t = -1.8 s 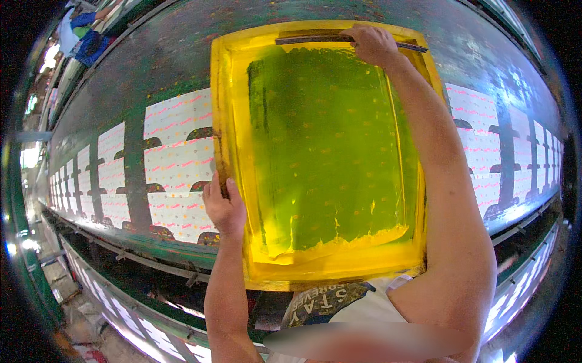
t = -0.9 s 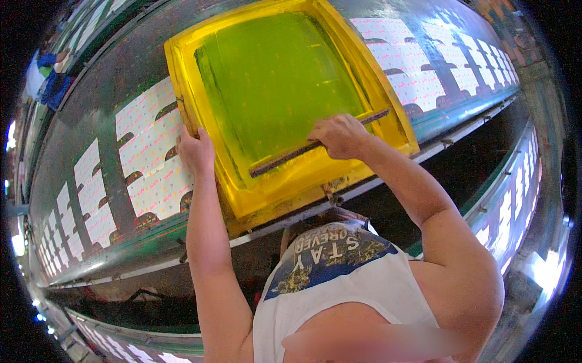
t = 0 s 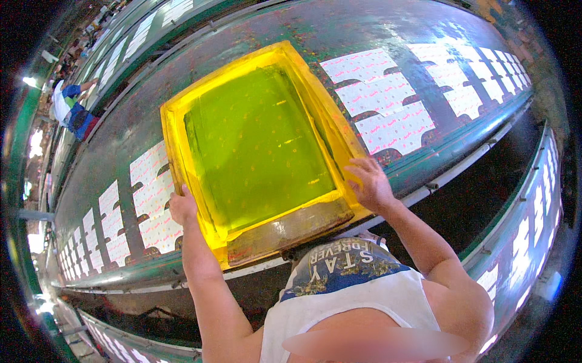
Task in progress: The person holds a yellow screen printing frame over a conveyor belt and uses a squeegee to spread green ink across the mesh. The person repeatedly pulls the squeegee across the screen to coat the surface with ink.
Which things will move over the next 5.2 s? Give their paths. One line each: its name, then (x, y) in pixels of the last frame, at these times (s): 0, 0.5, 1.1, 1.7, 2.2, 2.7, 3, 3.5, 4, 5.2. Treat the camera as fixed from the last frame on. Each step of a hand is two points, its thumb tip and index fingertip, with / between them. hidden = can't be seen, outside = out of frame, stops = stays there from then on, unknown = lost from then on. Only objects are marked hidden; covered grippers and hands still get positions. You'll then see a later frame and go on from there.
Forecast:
yellow screen printing frame: (261, 150) (261, 149) (270, 145) (352, 108) (380, 98) (382, 106) (380, 106) (381, 105) (381, 107) (373, 111)
wooden squeegee: (291, 231) (292, 233) (300, 230) (395, 185) (421, 173) (420, 173) (422, 172) (424, 173) (420, 176) (420, 161)
left hand: (184, 185)/(178, 197) (188, 189)/(181, 193) (186, 193)/(181, 193) (266, 152)/(258, 151) (300, 137)/(290, 137) (300, 141)/(291, 142) (291, 127)/(275, 125) (285, 114)/(272, 109) (280, 115)/(266, 111) (312, 142)/(290, 135)
right hand: (351, 182)/(348, 167) (353, 154)/(354, 127) (361, 138)/(356, 116) (430, 113)/(427, 95) (447, 112)/(444, 94) (449, 121)/(448, 104) (465, 136)/(463, 131) (472, 133)/(468, 133) (466, 133)/(463, 135) (424, 163)/(413, 158)

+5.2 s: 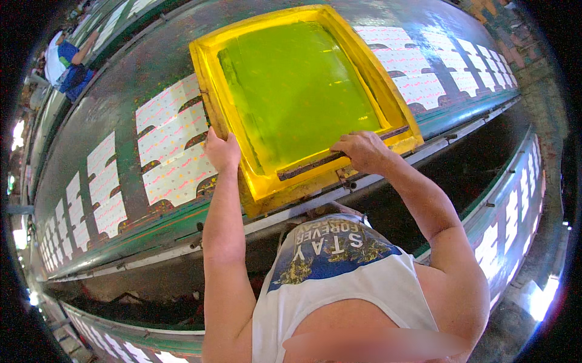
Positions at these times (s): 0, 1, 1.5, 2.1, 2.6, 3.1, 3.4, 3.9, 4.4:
yellow screen printing frame: (298, 100) (294, 99) (290, 102) (293, 99) (301, 101) (299, 98) (293, 101) (306, 94) (315, 89)
wooden squeegee: (346, 153) (289, 58) (277, 25) (303, 70) (344, 151) (347, 161) (324, 180) (345, 169) (351, 169)
left hand: (230, 133)/(210, 128) (226, 140)/(208, 139) (224, 148)/(206, 146) (224, 138)/(208, 139) (225, 131)/(206, 130) (217, 134)/(202, 139) (212, 135)/(201, 149) (219, 141)/(206, 151) (213, 144)/(201, 146)
right hand: (350, 156)/(336, 150) (288, 62)/(280, 57) (278, 28)/(271, 24) (305, 72)/(303, 70) (345, 152)/(336, 148) (350, 185)/(340, 163) (389, 114)/(388, 96) (386, 98)/(384, 79) (392, 88)/(387, 72)

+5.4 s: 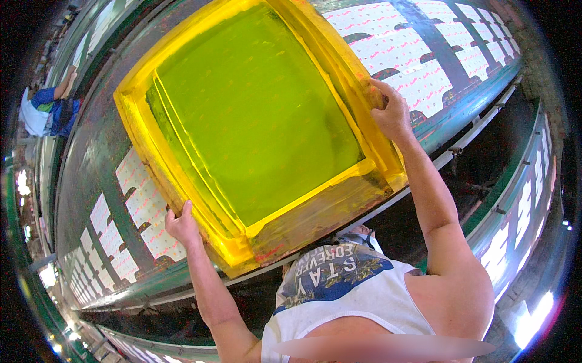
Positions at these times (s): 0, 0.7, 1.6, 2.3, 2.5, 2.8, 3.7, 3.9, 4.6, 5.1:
yellow screen printing frame: (257, 123) (267, 121) (270, 124) (273, 123) (274, 123) (273, 125) (263, 134) (260, 138) (255, 134) (252, 129)
wooden squeegee: (322, 216) (329, 212) (328, 210) (329, 211) (331, 210) (328, 209) (322, 200) (328, 211) (252, 100) (213, 36)
left hand: (186, 201)/(180, 202) (193, 198)/(185, 199) (161, 159)/(150, 155) (161, 161)/(154, 154) (162, 160)/(155, 156) (168, 171)/(161, 171) (191, 180)/(173, 179) (191, 179)/(173, 177) (190, 185)/(174, 185) (190, 191)/(175, 193)
right hand: (379, 108)/(373, 79) (382, 106)/(377, 80) (428, 135)/(422, 130) (429, 133)/(422, 133) (423, 133)/(418, 134) (417, 135)/(416, 129) (325, 205)/(308, 198) (334, 212)/(316, 205) (251, 107)/(242, 104) (217, 37)/(201, 36)

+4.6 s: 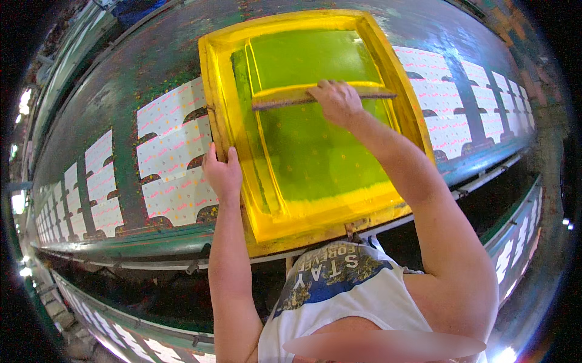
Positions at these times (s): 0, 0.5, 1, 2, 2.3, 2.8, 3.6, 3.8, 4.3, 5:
yellow screen printing frame: (314, 125) (310, 121) (309, 125) (323, 126) (319, 121) (330, 119) (332, 116) (354, 112) (418, 102) (434, 103)
wooden squeegee: (325, 94) (301, 28) (309, 37) (353, 205) (353, 211) (353, 213) (358, 216) (383, 208) (446, 183) (459, 177)
left hand: (231, 149)/(211, 144) (229, 155)/(209, 153) (227, 154)/(209, 152) (230, 144)/(209, 138) (223, 141)/(206, 146) (216, 143)/(202, 158) (219, 154)/(208, 155) (231, 145)/(220, 145) (329, 123)/(315, 124) (364, 118)/(351, 116)
right hand: (322, 100)/(313, 94) (305, 31)/(291, 23) (308, 41)/(300, 35) (349, 215)/(343, 202) (355, 225)/(353, 204) (415, 152)/(421, 129) (422, 135)/(423, 113) (436, 127)/(436, 108) (470, 125)/(470, 110) (478, 127)/(479, 112)

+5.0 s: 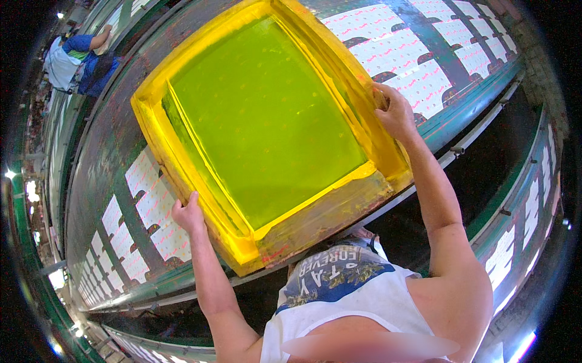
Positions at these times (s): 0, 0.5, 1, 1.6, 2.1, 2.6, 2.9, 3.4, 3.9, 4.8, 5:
yellow screen printing frame: (266, 129) (268, 132) (270, 132) (272, 133) (266, 132) (261, 130) (255, 136) (253, 138) (245, 140) (252, 138) (250, 136)
wooden squeegee: (327, 216) (327, 215) (327, 218) (328, 216) (316, 218) (319, 208) (324, 210) (270, 148) (229, 53) (276, 117) (297, 153)
left hand: (194, 192)/(188, 193) (191, 187)/(177, 185) (176, 167)/(166, 162) (176, 167)/(169, 164) (197, 184)/(186, 188) (203, 179)/(189, 182) (204, 178)/(191, 179) (198, 178)/(189, 182) (195, 186)/(189, 190) (194, 180)/(188, 184) (198, 177)/(190, 182)
right hand: (380, 109)/(375, 84) (409, 140)/(410, 128) (427, 137)/(422, 136) (422, 138)/(417, 137) (368, 209)/(354, 199) (329, 209)/(311, 205) (329, 218)/(315, 209) (282, 149)/(264, 145) (234, 51)/(224, 51) (280, 117)/(273, 117) (302, 153)/(291, 152)

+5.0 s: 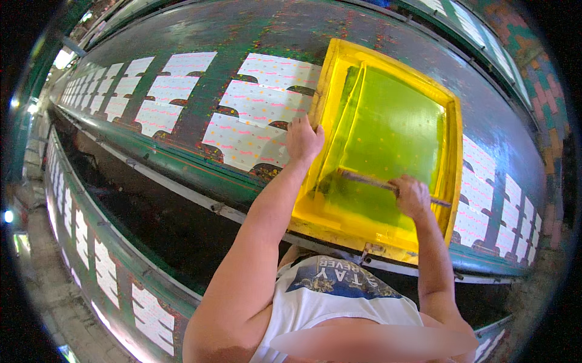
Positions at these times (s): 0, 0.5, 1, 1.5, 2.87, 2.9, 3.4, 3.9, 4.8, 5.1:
yellow screen printing frame: (384, 147) (387, 153) (379, 152) (366, 150) (462, 184) (464, 185) (472, 194) stops
wooden squeegee: (397, 188) (388, 218) (372, 237) (338, 235) (442, 259) (443, 259) (454, 263) stops
left hand: (318, 126)/(306, 120) (316, 123)/(303, 113) (306, 118)/(289, 114) (297, 120)/(277, 114) (398, 151)/(390, 143) (401, 152)/(394, 144) (416, 168)/(411, 159) (413, 165)/(406, 155) (419, 143)/(411, 130) (415, 140)/(408, 129)
right hand: (399, 191)/(392, 184) (387, 222)/(381, 215) (367, 255)/(368, 236) (414, 224)/(425, 209) (486, 232)/(492, 220) (486, 233)/(493, 221) (492, 238)/(499, 227) (487, 254)/(493, 247) (488, 263)/(485, 261) (488, 262)/(484, 260)

